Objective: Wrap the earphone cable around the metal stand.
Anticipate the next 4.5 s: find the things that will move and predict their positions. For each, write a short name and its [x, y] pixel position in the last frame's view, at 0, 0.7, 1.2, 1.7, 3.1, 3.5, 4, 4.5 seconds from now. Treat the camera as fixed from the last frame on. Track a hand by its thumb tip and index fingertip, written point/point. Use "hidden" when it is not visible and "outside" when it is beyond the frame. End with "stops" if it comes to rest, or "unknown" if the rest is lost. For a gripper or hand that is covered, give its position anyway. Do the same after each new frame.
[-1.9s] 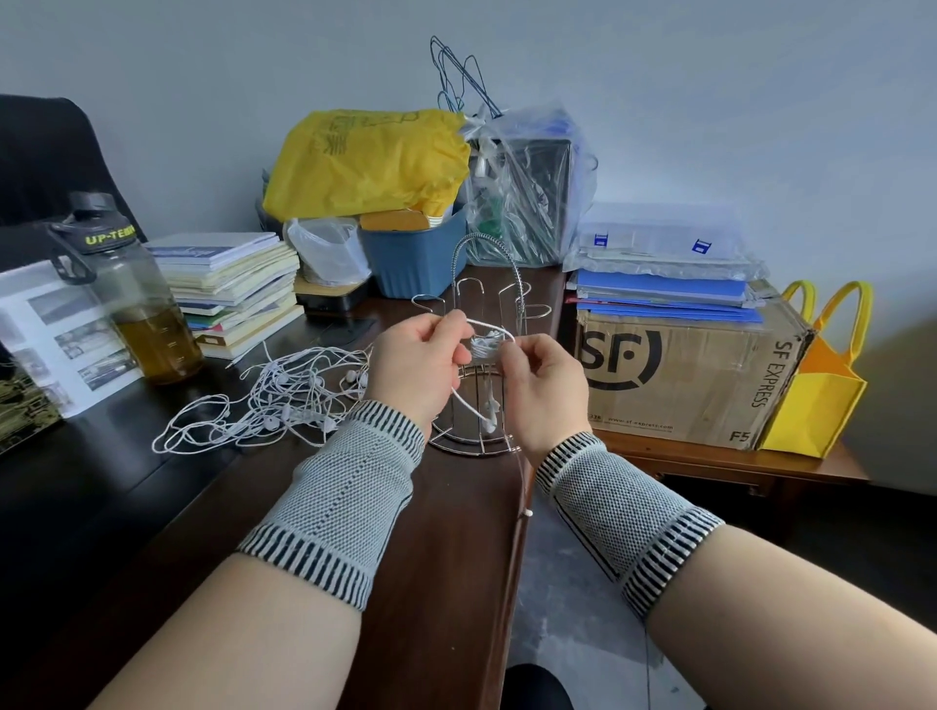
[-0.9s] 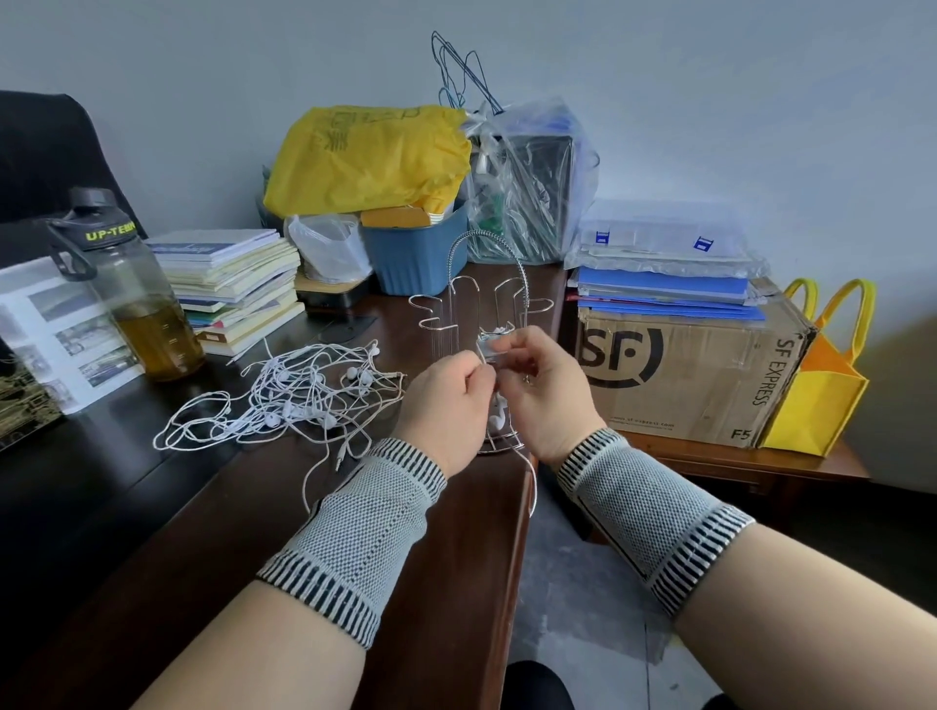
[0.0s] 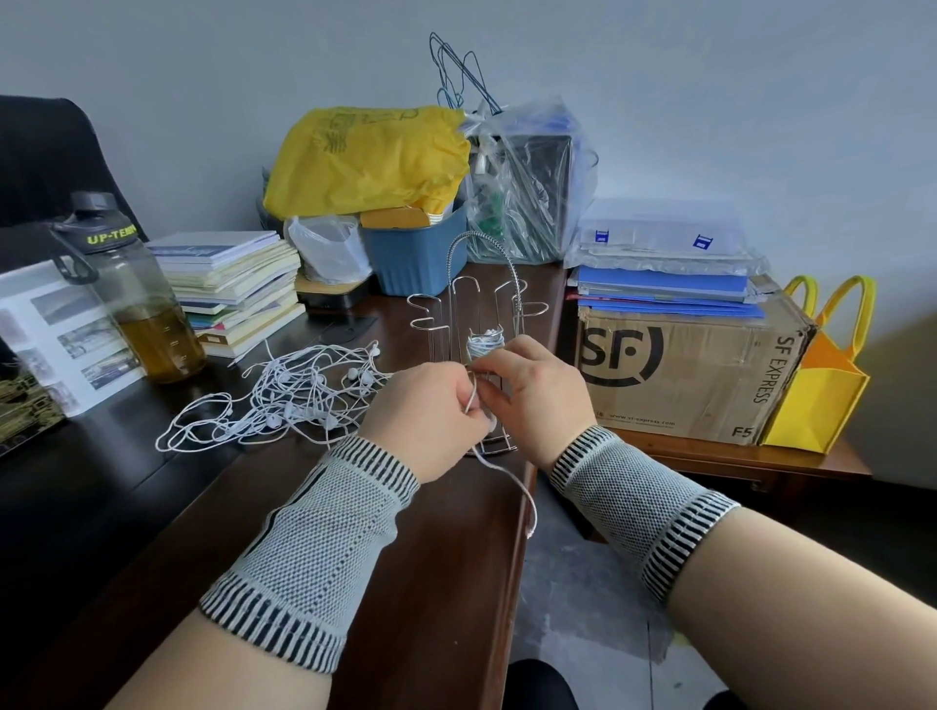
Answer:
left hand: [479, 403]/[471, 414] [459, 304]/[479, 336] [453, 339]/[455, 380] [490, 370]/[498, 386] [496, 333]/[495, 360] [476, 310]/[479, 344] [456, 327]/[446, 369] [472, 362]/[479, 372]
right hand: [473, 377]/[471, 365] [520, 331]/[504, 360] [518, 328]/[517, 366] [485, 350]/[488, 381] [501, 353]/[500, 363] [502, 345]/[499, 360] [511, 329]/[505, 364] [485, 368]/[488, 374]

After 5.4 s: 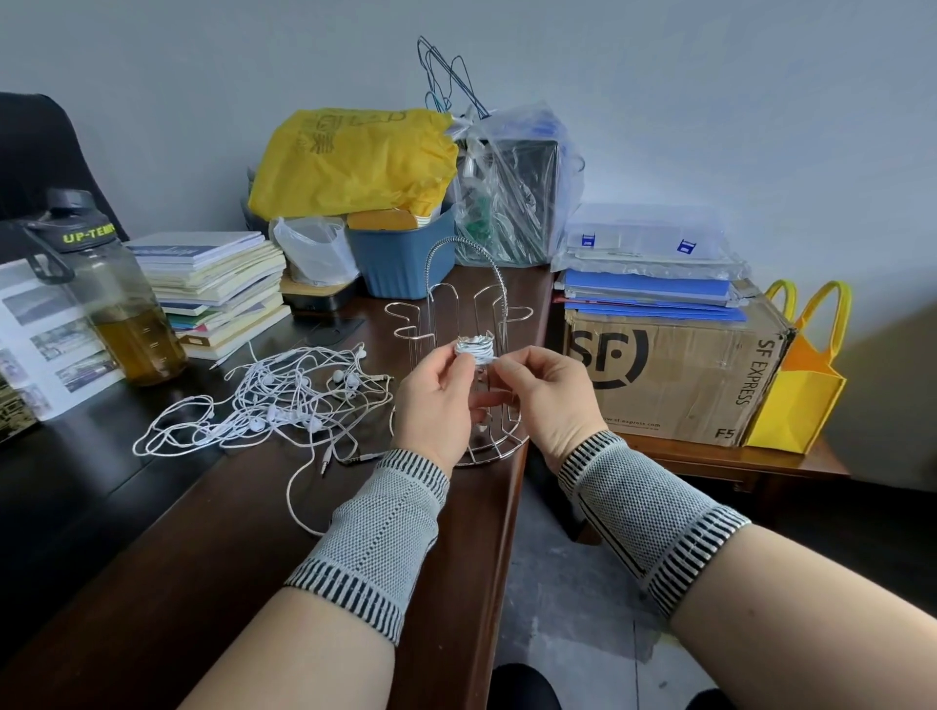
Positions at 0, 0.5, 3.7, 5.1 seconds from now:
left hand: [468, 353]/[481, 349] [481, 358]/[478, 344] [481, 350]/[470, 356] [467, 319]/[464, 356]
right hand: [484, 355]/[479, 372] [517, 363]/[518, 376] [470, 309]/[461, 327] [488, 326]/[486, 368]

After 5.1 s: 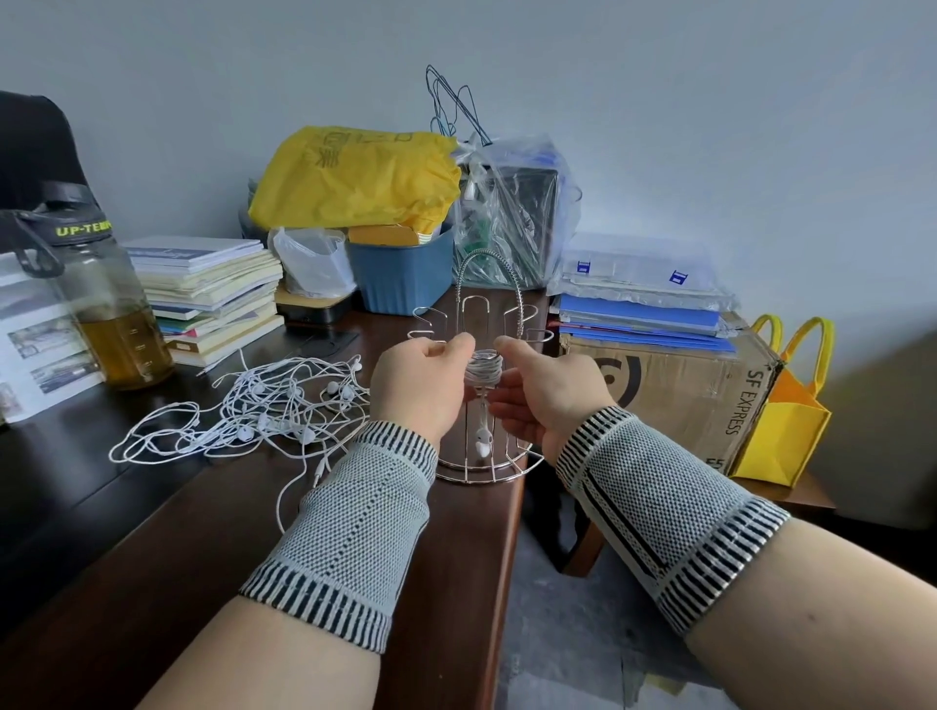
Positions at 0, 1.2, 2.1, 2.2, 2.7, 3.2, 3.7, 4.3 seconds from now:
left hand: [477, 329]/[469, 368] [448, 346]/[457, 366] [471, 354]/[465, 348] [468, 353]/[465, 354] [461, 351]/[463, 359] stops
right hand: [495, 338]/[491, 382] [526, 366]/[514, 374] [506, 360]/[487, 345] [500, 355]/[486, 344] [520, 366]/[514, 363] [484, 393]/[491, 398] [473, 409]/[492, 417] [484, 421]/[494, 434]

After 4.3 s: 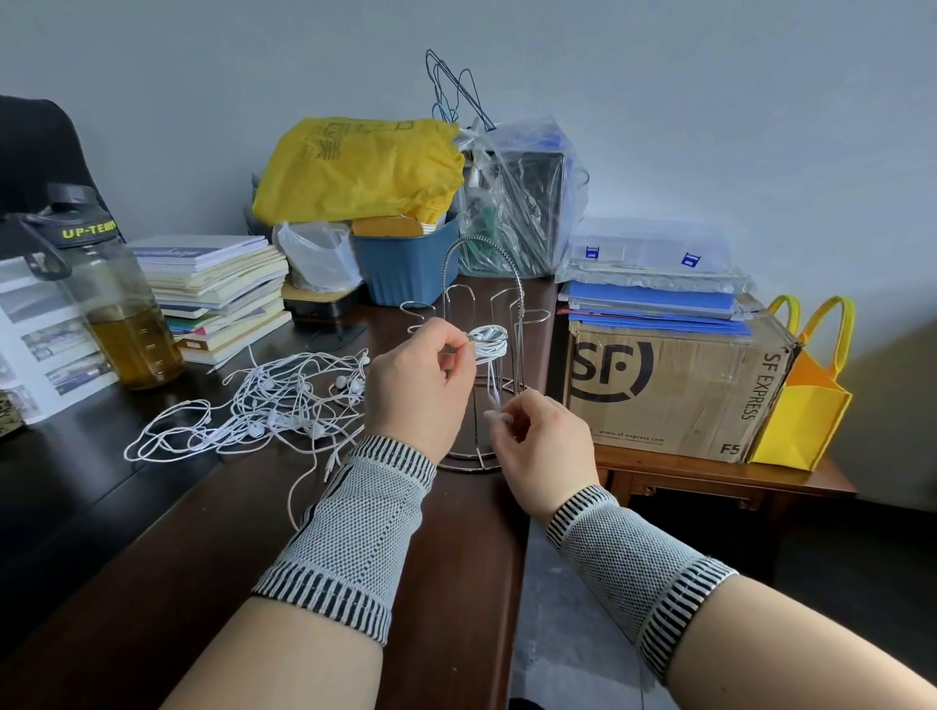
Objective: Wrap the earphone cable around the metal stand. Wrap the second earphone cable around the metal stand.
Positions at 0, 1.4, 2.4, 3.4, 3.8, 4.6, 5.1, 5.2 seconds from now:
white wired earphones: [489, 345] [501, 320] stops
metal wire stand: [483, 365] [476, 352] [484, 337] [477, 331] stops
tangled pile of white earphones: [275, 404] [275, 404] [275, 404] [260, 410] [253, 414] [254, 418] [242, 432] [220, 436]
left hand: [465, 343]/[467, 348] [429, 421]/[438, 427] [448, 425]/[468, 410] [347, 438]/[335, 442] [328, 442]/[303, 471] [319, 442]/[337, 448] [314, 395]/[300, 428] [340, 412]/[347, 414]
right hand: [494, 412]/[503, 425] [492, 434]/[509, 423] [489, 431]/[503, 427] [384, 433]/[375, 434] [397, 433]/[399, 430] [409, 401]/[387, 403] [394, 422]/[366, 412] [381, 433]/[360, 427]

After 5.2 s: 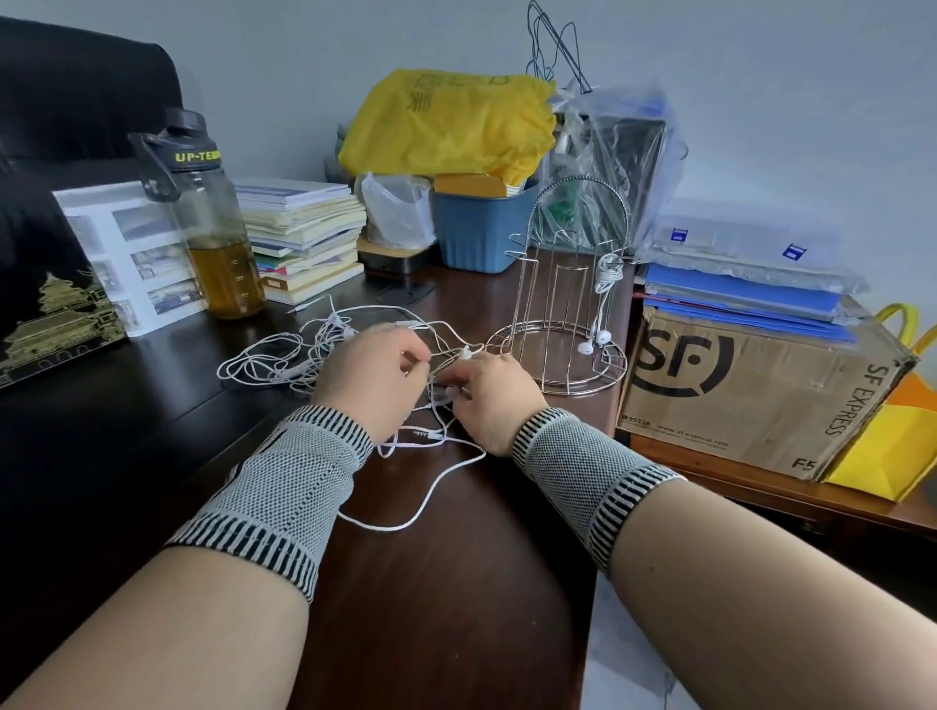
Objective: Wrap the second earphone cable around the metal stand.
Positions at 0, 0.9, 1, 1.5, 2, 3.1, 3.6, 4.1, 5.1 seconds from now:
white wired earphones: [444, 373] [459, 367] [466, 367] [469, 380] [484, 386] [518, 395] [501, 389] [501, 387] [512, 283]
tangled pile of white earphones: [322, 356] [343, 351] [342, 348] [324, 362] stops
left hand: [421, 359]/[426, 362] [361, 382]/[361, 395] [356, 372]/[348, 383] [399, 339]/[409, 331] [434, 356]/[450, 356] [515, 389]/[532, 393] [462, 372]/[481, 332] [473, 359]/[480, 366] [441, 321]/[443, 353]
right hand: [455, 386]/[433, 378] [495, 361]/[487, 372] [508, 360]/[500, 371] [532, 371]/[537, 358] [527, 379]/[543, 366] [489, 351]/[495, 369] [523, 380]/[525, 368] [518, 359]/[524, 381] [586, 251]/[576, 255]

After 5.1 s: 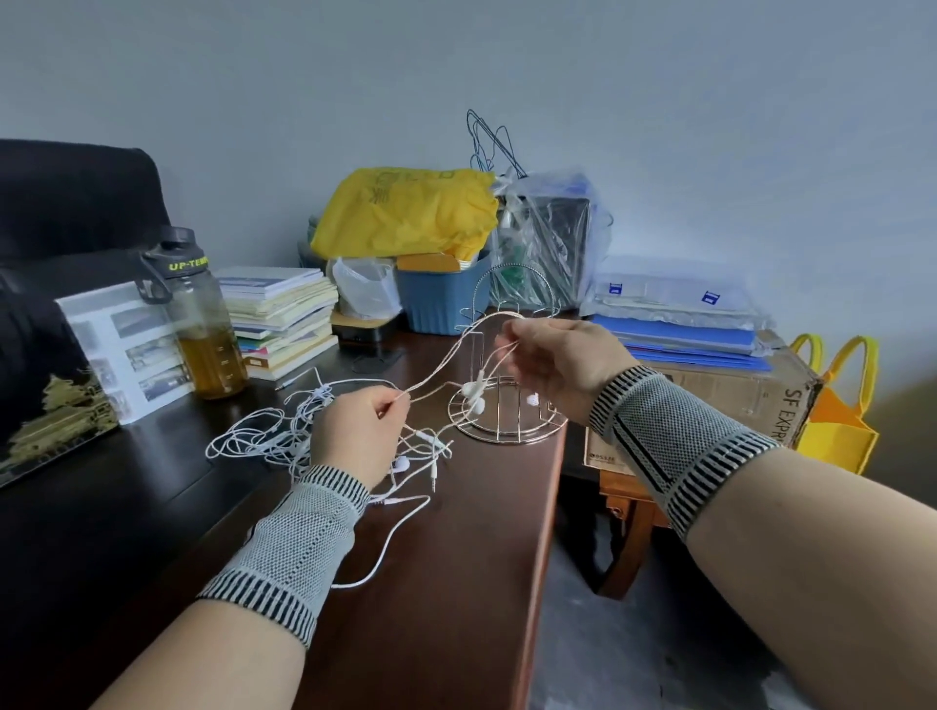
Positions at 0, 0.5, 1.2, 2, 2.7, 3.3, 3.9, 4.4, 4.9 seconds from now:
white wired earphones: [457, 356] [449, 348] [485, 364] [458, 317] [491, 363] [513, 422] [494, 417] [478, 385] [483, 410]
left hand: [403, 390]/[407, 417] [435, 381]/[441, 401] [501, 419]/[467, 444] [431, 325]/[443, 351] [473, 396]/[475, 412] [514, 446]/[518, 474] [481, 408]/[485, 418] [383, 367]/[381, 375] [461, 436]/[454, 453]
right hand: [510, 328]/[503, 332] [488, 333]/[482, 337] [516, 347]/[509, 353] [527, 309]/[527, 322] [515, 320]/[507, 320] [513, 416]/[518, 434] [526, 402]/[517, 365] [579, 401]/[572, 436] [465, 435]/[447, 446]

